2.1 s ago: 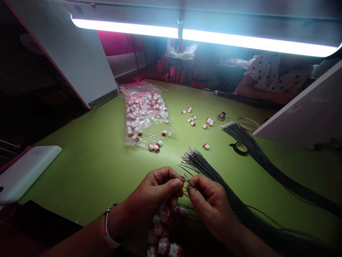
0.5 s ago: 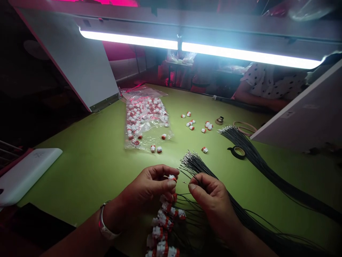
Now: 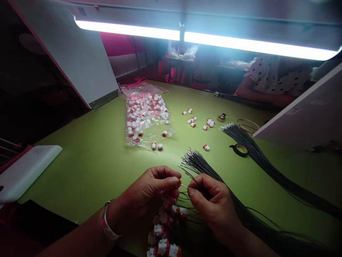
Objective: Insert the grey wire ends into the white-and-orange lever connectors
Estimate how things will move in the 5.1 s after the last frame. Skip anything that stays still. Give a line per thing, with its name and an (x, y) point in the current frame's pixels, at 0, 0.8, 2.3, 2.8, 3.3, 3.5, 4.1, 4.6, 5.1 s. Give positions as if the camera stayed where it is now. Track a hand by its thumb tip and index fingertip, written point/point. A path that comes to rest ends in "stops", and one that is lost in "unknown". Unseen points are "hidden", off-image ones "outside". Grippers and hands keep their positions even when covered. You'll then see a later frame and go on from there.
white-and-orange lever connector: (177, 183) (180, 191) (172, 193) hidden hidden hidden hidden hidden hidden
white-and-orange lever connector: (160, 147) (160, 147) (160, 148) (181, 182) (182, 182) (182, 183) (183, 184) (184, 185) (186, 188)
left hand: (180, 181)/(178, 178) (185, 192)/(181, 186) (167, 149)/(166, 151) (185, 169)/(185, 178) (185, 174)/(183, 181) (185, 175)/(181, 181) (188, 180)/(182, 181) (186, 180)/(182, 183) (190, 188)/(186, 188)
right hand: (189, 189)/(192, 198) (187, 192)/(192, 203) (192, 180)/(193, 183) (192, 183)/(195, 189) (192, 183)/(197, 193) (191, 183)/(197, 193) (190, 183)/(196, 192) (188, 184)/(195, 194) (188, 185)/(194, 196)

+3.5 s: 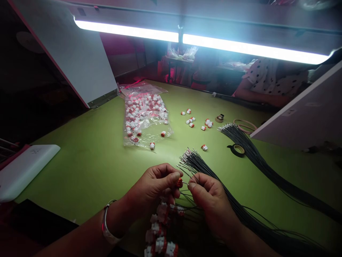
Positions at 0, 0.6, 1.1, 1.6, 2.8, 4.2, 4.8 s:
white-and-orange lever connector: (152, 146) (152, 146) (152, 146) (152, 146) (152, 146) (179, 185) (180, 192)
left hand: (182, 175)/(179, 180) (185, 179)/(180, 181) (183, 180)/(179, 183) (187, 187)/(183, 187) (183, 184)/(178, 191) (182, 185)/(180, 181) (184, 196)/(181, 188)

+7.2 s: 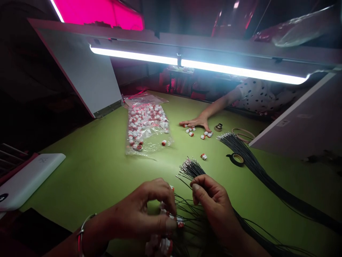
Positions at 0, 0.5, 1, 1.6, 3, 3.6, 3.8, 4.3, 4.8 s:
white-and-orange lever connector: hidden hidden hidden hidden (175, 195) (176, 197) (176, 199) (179, 206) (179, 206)
handful of white-and-orange connectors: hidden hidden (158, 132) (161, 164) (158, 160) stops
small bunch of grey wires: (192, 188) (183, 187) (182, 187) (186, 185) (187, 197) (188, 197) (188, 198) (186, 200) (185, 201)
left hand: (177, 217)/(175, 215) (164, 132)/(162, 128) (166, 131)/(166, 126) (162, 160)/(166, 155) (174, 194)/(174, 188) (178, 191)/(177, 192) (178, 194)/(176, 194) (182, 206)/(178, 203) (181, 203)/(177, 202)
right hand: (191, 184)/(191, 190) (181, 193)/(183, 200) (179, 194)/(182, 200) (186, 188)/(185, 190) (185, 196)/(189, 208) (186, 196)/(192, 210) (186, 195)/(193, 209) (182, 200)/(192, 215) (183, 200)/(189, 216)

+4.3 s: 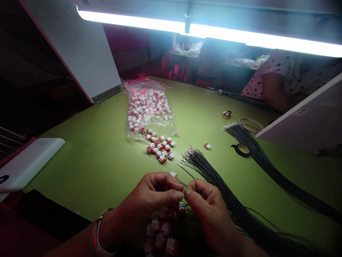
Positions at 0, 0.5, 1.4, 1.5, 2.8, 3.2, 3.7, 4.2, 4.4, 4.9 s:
white-and-orange lever connector: hidden hidden hidden hidden hidden hidden hidden hidden (163, 163) (184, 181)
small bunch of grey wires: (188, 188) (186, 189) (187, 190) (186, 190) (188, 203) (188, 203) hidden hidden hidden hidden
large bundle of grey wires: (216, 178) (216, 178) (216, 178) (216, 178) (205, 169) (206, 169) (203, 170) (204, 170) (205, 168) (208, 168)
left hand: (184, 195)/(180, 192) (183, 192)/(179, 190) (184, 196)/(181, 195) (182, 194)/(179, 194) (183, 169)/(181, 172) (177, 171)/(180, 175) (179, 193)/(177, 194) (161, 161)/(160, 165) (166, 167)/(165, 171) (187, 173)/(186, 179)
right hand: (184, 189)/(194, 204) (185, 189)/(190, 204) (185, 192)/(189, 208) (184, 192)/(189, 207) (201, 178)/(201, 181) (196, 178)/(196, 180) (193, 173)/(194, 177) (190, 177)/(193, 179) (192, 177)/(196, 181) (194, 177)/(197, 184)

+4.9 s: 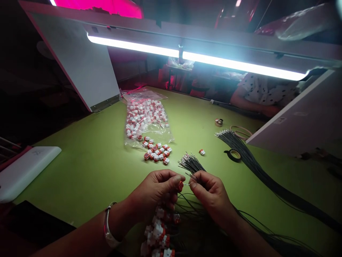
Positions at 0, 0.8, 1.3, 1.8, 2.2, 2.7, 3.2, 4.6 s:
white-and-orange lever connector: (180, 186) (177, 188) (178, 190) (181, 190) (181, 192) (169, 186) (169, 186) hidden
white-and-orange lever connector: hidden hidden hidden hidden hidden hidden (166, 164) (181, 189)
left hand: (183, 178)/(183, 184) (183, 187)/(181, 186) (184, 190)/(182, 188) (184, 189)/(182, 189) (185, 191)/(182, 192) (164, 170)/(164, 163) (169, 168)/(168, 162) (182, 193)/(180, 187)
right hand: (189, 181)/(193, 189) (189, 188)/(193, 197) (189, 189)/(193, 198) (187, 188)/(189, 198) (186, 192)/(187, 203) (190, 179)/(190, 182) (189, 180)/(193, 187) (185, 188)/(191, 197)

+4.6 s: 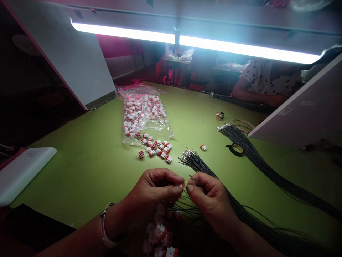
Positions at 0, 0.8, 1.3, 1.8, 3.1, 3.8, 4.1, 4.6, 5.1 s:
white-and-orange lever connector: (182, 187) (176, 201) (170, 184) hidden hidden hidden hidden hidden hidden
white-and-orange lever connector: (141, 154) (141, 154) (141, 158) (176, 181) (179, 184) (180, 188) (180, 189) (181, 190) (181, 192)
left hand: (184, 192)/(181, 186) (182, 197)/(180, 196) (152, 156)/(154, 154) (179, 180)/(182, 176) (182, 182)/(180, 184) (184, 189)/(180, 187) (184, 194)/(183, 189) (185, 193)/(181, 191) (185, 193)/(180, 192)
right hand: (186, 186)/(193, 195) (193, 173)/(192, 180) (191, 174)/(194, 179) (190, 179)/(193, 189) (189, 188)/(193, 197) (189, 187)/(194, 199) (187, 184)/(193, 197) (189, 187)/(193, 200) (188, 190)/(191, 202)

